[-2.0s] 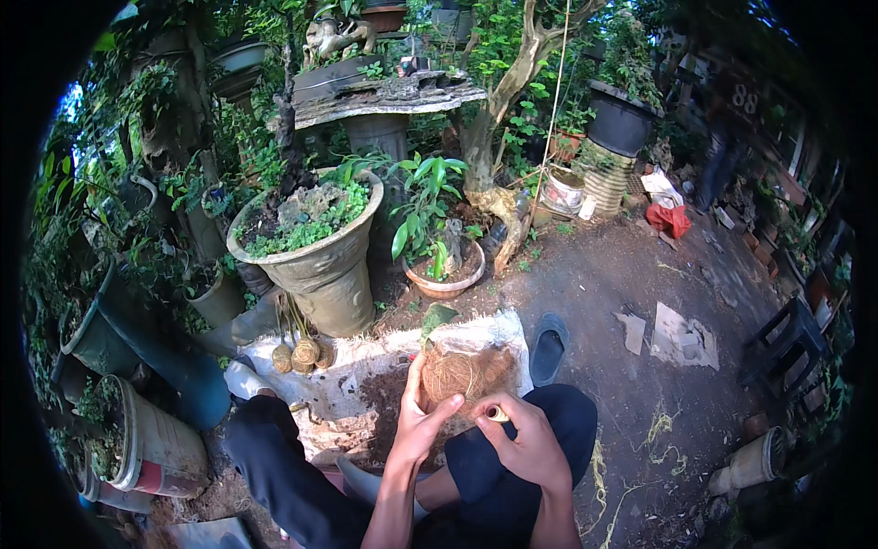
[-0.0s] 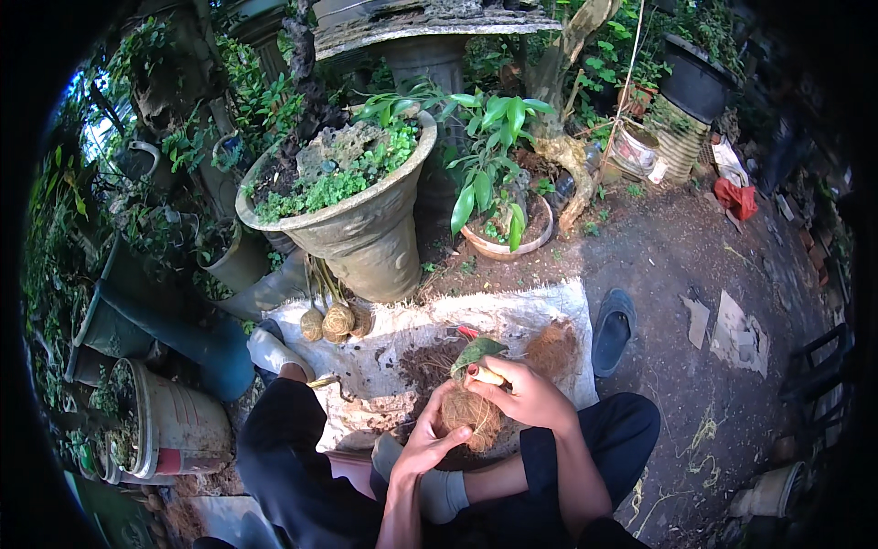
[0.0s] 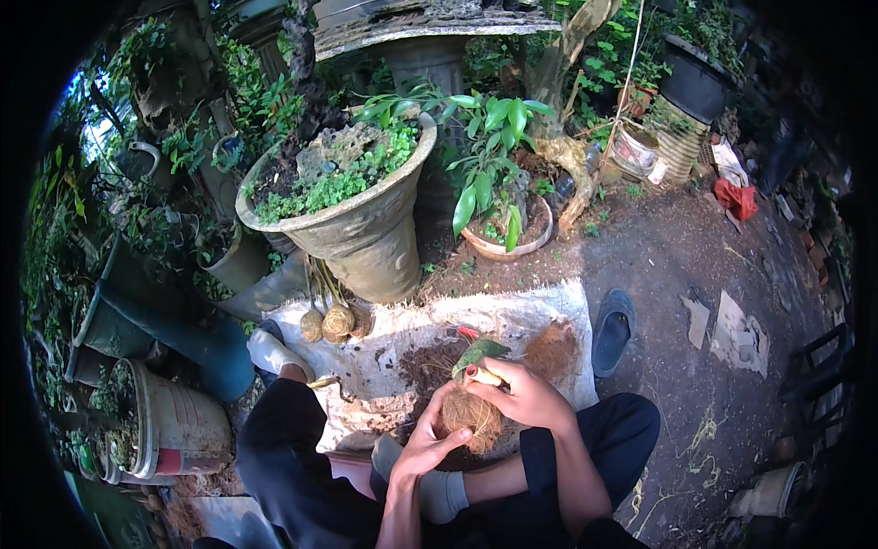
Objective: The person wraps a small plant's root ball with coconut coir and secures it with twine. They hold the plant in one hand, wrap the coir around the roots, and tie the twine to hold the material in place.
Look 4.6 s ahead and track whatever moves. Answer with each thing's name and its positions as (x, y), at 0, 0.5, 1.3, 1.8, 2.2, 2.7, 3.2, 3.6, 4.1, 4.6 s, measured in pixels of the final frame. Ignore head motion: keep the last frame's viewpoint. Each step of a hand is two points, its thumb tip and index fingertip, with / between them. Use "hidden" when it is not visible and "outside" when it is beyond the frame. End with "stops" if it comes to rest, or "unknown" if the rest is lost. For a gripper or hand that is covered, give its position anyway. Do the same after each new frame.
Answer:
small plant with coir-wrapped root ball: (471, 412) (461, 405) (457, 397) (444, 386) (413, 382) (433, 381) (436, 382) (473, 397) (499, 416) (447, 387)
small spool of yellow twine: (484, 375) (474, 348) hidden hidden (434, 429) (443, 426) (469, 406) (513, 379) (517, 370) (485, 390)
left hand: (473, 428)/(454, 378) (452, 424)/(439, 378) (457, 415)/(430, 374) (430, 393)/(428, 371) (412, 389)/(401, 375) (427, 391)/(410, 375) (445, 397)/(426, 369) (480, 414)/(469, 379) (493, 433)/(491, 390) (419, 393)/(438, 373)
right hand: (471, 385)/(471, 371) (456, 365)/(455, 364) (466, 394)/(444, 382) (460, 394)/(458, 381) (439, 429)/(433, 420) (445, 426)/(442, 421) (458, 409)/(453, 402) (491, 380)/(490, 369) (492, 368)/(491, 369) (469, 391)/(470, 381)

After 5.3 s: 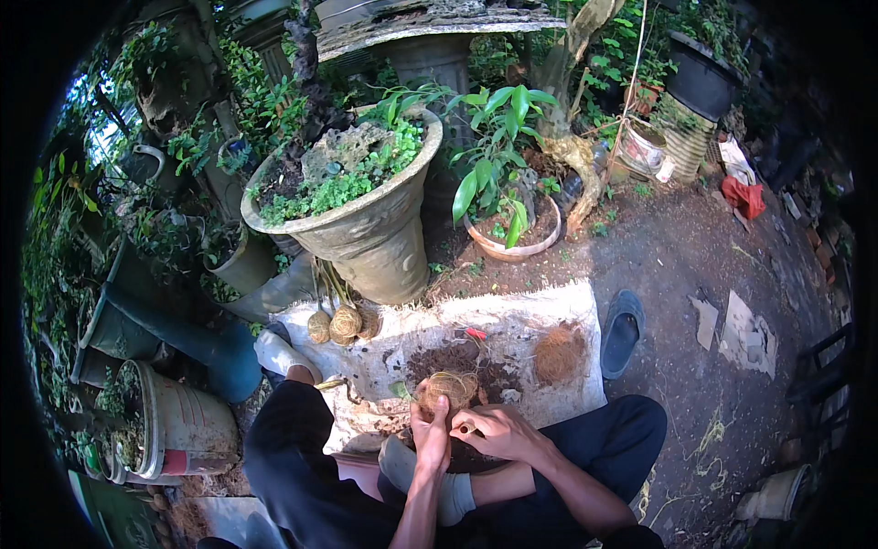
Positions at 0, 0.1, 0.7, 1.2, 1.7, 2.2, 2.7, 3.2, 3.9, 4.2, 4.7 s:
small plant with coir-wrapped root ball: (443, 393) (445, 394) (477, 411) (542, 367) (491, 370) (448, 348) (439, 363) (453, 371) (457, 376) (461, 383) (471, 385)
small spool of yellow twine: (468, 428) (475, 418) (509, 385) (574, 350) (535, 361) (515, 315) (496, 342) (500, 346) (502, 334) (488, 343) (486, 347)
left hand: (442, 397)/(430, 381) (446, 398)/(431, 380) (479, 422)/(472, 391) (556, 396)/(532, 360) (507, 397)/(497, 352) (464, 368)/(462, 319) (457, 383)/(451, 335) (467, 383)/(466, 346) (458, 369)/(438, 379) (459, 385)/(449, 387) (475, 398)/(473, 384)
right hand: (458, 431)/(458, 423) (464, 426)/(466, 417) (492, 392)/(493, 391) (564, 349)/(555, 342) (529, 365)/(516, 368) (503, 325)/(487, 330) (489, 347)/(474, 351) (493, 351)/(482, 353) (494, 339)/(485, 346) (481, 345)/(468, 345) (483, 353)/(467, 351)

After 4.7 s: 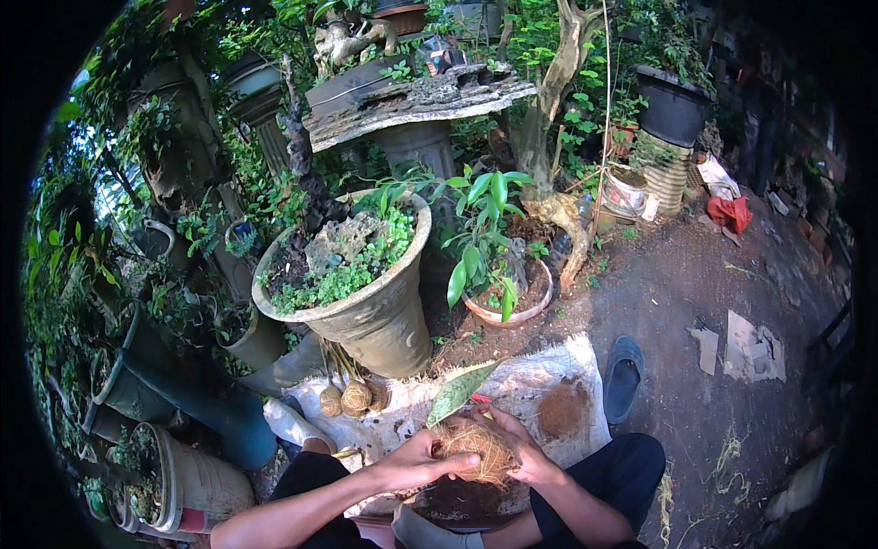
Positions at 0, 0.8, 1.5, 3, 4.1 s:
small plant with coir-wrapped root ball: (475, 447) (446, 402) (455, 421) (475, 453) (448, 408)
small spool of yellow twine: (487, 413) (457, 447) (483, 457) (495, 411) (461, 461)
left hand: (478, 459)/(478, 447) (427, 389)/(446, 395) (458, 415)/(456, 417) (479, 458)/(476, 434) (421, 381)/(458, 390)
right hand: (484, 419)/(469, 418) (452, 449)/(450, 442) (468, 469)/(465, 461) (482, 423)/(477, 417) (460, 459)/(451, 451)

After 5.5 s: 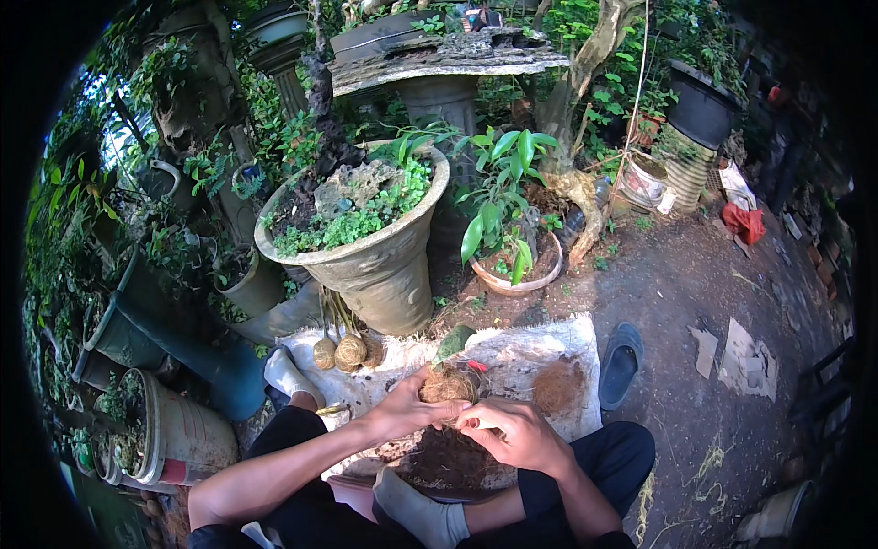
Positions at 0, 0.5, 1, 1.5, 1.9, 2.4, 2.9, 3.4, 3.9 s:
small plant with coir-wrapped root ball: (449, 386) (443, 387) (451, 397) (456, 404) (462, 409) (460, 406) (463, 413) (443, 381) (420, 364)
small spool of yellow twine: (473, 423) (497, 421) (518, 399) (513, 392) (503, 387) (494, 386) (483, 385) (485, 406) (455, 402)
left hand: (469, 407)/(454, 381) (458, 408)/(444, 374) (460, 415)/(441, 371) (467, 422)/(456, 385) (469, 420)/(461, 401) (472, 423)/(463, 401) (471, 419)/(469, 398) (437, 368)/(448, 366) (411, 349)/(422, 343)
right hand: (465, 433)/(465, 423) (475, 423)/(470, 418) (494, 404)/(488, 401) (493, 399)/(488, 396) (487, 391)/(484, 389) (480, 385)/(474, 384) (471, 395)/(467, 387) (465, 410)/(463, 404) (439, 411)/(435, 404)

